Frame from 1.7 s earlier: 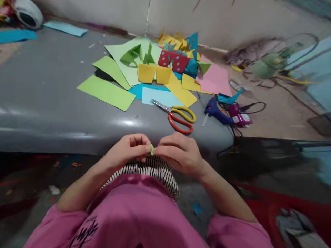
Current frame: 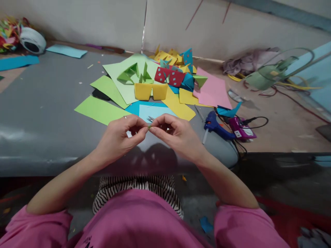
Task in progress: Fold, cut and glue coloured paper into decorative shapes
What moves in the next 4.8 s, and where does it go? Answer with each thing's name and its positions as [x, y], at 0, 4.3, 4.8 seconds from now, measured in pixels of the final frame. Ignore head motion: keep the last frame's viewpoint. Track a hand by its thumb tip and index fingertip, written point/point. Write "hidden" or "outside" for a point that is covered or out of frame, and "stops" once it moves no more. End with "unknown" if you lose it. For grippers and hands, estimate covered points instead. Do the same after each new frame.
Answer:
scissors with red and yellow handles: [151, 119] hidden [173, 137]
tiny green paper piece: [149, 127] [139, 116] [139, 121]
left hand: [147, 129]/[146, 132] [140, 115]/[136, 120] [140, 120]/[136, 123]

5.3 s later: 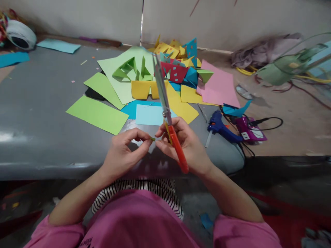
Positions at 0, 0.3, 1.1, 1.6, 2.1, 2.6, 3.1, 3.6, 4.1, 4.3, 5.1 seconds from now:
scissors with red and yellow handles: [168, 123] [166, 121] [169, 125] [178, 121] [176, 123] [172, 121] [170, 126] [174, 142] [169, 146] [168, 146] [169, 150]
tiny green paper piece: [153, 139] [155, 135] [164, 137] [165, 133] [164, 135] [163, 136] [161, 137] [150, 127] [144, 128] [142, 127] [142, 134]
left hand: [152, 142]/[151, 143] [154, 137]/[154, 137] [160, 137]/[160, 140] [164, 136]/[161, 135] [163, 138]/[157, 140] [159, 138]/[156, 139] [160, 137]/[155, 139] [150, 125]/[145, 128] [144, 126]/[139, 130] [142, 126]/[139, 130] [145, 133]/[139, 135]
right hand: [153, 142]/[163, 130] [160, 136]/[171, 129] [163, 140]/[171, 129] [162, 135]/[169, 126] [160, 139]/[169, 129] [159, 139]/[167, 131] [157, 139]/[168, 131] [165, 157]/[173, 141] [162, 160]/[167, 143] [160, 159]/[166, 142] [159, 167]/[169, 151]

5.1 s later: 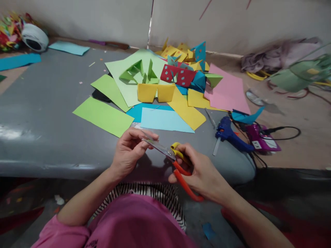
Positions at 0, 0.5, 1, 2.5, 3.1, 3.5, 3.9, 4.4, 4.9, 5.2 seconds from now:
scissors with red and yellow handles: [174, 157] [174, 157] [176, 156] [183, 145] stops
tiny green paper piece: [148, 141] [148, 139] [149, 137] [156, 119] [156, 119] [156, 119] [156, 119] [156, 119] hidden hidden
blue hot glue gun: [228, 131] [228, 131] [228, 131] [228, 131] [228, 131] [228, 131] [234, 124] [241, 115] [173, 92] [168, 87]
left hand: [151, 140]/[145, 140] [150, 139]/[144, 140] [151, 135]/[144, 137] [129, 105]/[129, 106] [121, 115]/[117, 110] [136, 115]/[131, 118] [139, 112]/[136, 114] [142, 92]/[138, 82] [136, 69]/[138, 68] [142, 87]/[137, 77]
right hand: [164, 175]/[174, 158] [162, 172]/[173, 156] [168, 169]/[178, 157] [189, 140]/[185, 132] [156, 124]/[155, 120] [161, 122]/[163, 124] [220, 129]/[215, 120] [231, 124]/[234, 113] [168, 102]/[172, 96] [164, 93]/[163, 100]

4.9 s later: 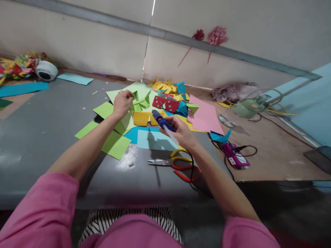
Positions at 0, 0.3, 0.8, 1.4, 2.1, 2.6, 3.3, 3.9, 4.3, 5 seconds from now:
blue hot glue gun: [162, 122] [159, 119] [157, 120] [156, 121] [154, 121] [154, 121] [154, 121] [154, 122] [154, 122] [187, 133]
left hand: [133, 100]/[134, 98] [138, 113]/[133, 105] [135, 119]/[136, 115] [136, 120]/[136, 116] [137, 120]/[136, 118] [138, 120]/[136, 119] [137, 120]/[137, 119] [138, 120]/[137, 119] [138, 120]/[137, 119] [137, 123]/[137, 120]
right hand: [159, 128]/[162, 122] [156, 122]/[155, 125] [152, 125]/[154, 127] [150, 126]/[151, 130] [147, 125]/[151, 130] [147, 126]/[153, 132] [147, 126]/[154, 134] [147, 126]/[153, 134] [147, 126]/[153, 134] [185, 140]/[189, 135]

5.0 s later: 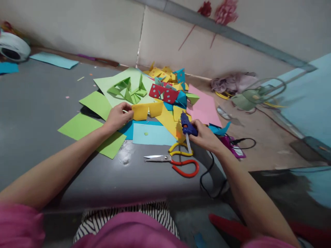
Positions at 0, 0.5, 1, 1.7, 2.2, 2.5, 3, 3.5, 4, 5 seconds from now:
tiny green paper piece: [146, 134] [146, 134] [146, 134] [144, 136] [144, 135] [143, 138] [143, 138] [144, 138] [152, 127] [136, 109]
blue hot glue gun: [187, 125] [198, 133] stops
yellow folded paper bow shape: [147, 110] [148, 111] [147, 110] [148, 110] [147, 111] [148, 111] [148, 111] [147, 111] [149, 111] [140, 113]
right hand: [184, 133]/[189, 128] [188, 135]/[189, 130] [148, 135]/[145, 134] [144, 136]/[145, 137] [146, 131]/[148, 134] [149, 126]/[152, 129] [147, 132]/[146, 132] [146, 136]/[147, 138] [150, 127]/[151, 122] [136, 107]/[139, 109]

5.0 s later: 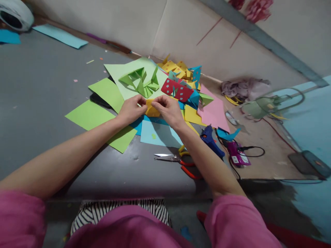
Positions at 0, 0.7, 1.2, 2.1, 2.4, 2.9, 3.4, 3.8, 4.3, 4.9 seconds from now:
yellow folded paper bow shape: [154, 108] [153, 108] [153, 109] [152, 108] [151, 108] [153, 106] [153, 106] [152, 106] [151, 106] [160, 104]
right hand: [151, 102]/[154, 104] [152, 105]/[153, 105] [152, 101]/[156, 101] [149, 99]/[153, 101] [150, 100]/[153, 101] [154, 101]/[150, 98] [154, 104]/[145, 101] [153, 106]/[144, 101] [153, 106]/[144, 101] [163, 125]/[164, 129]

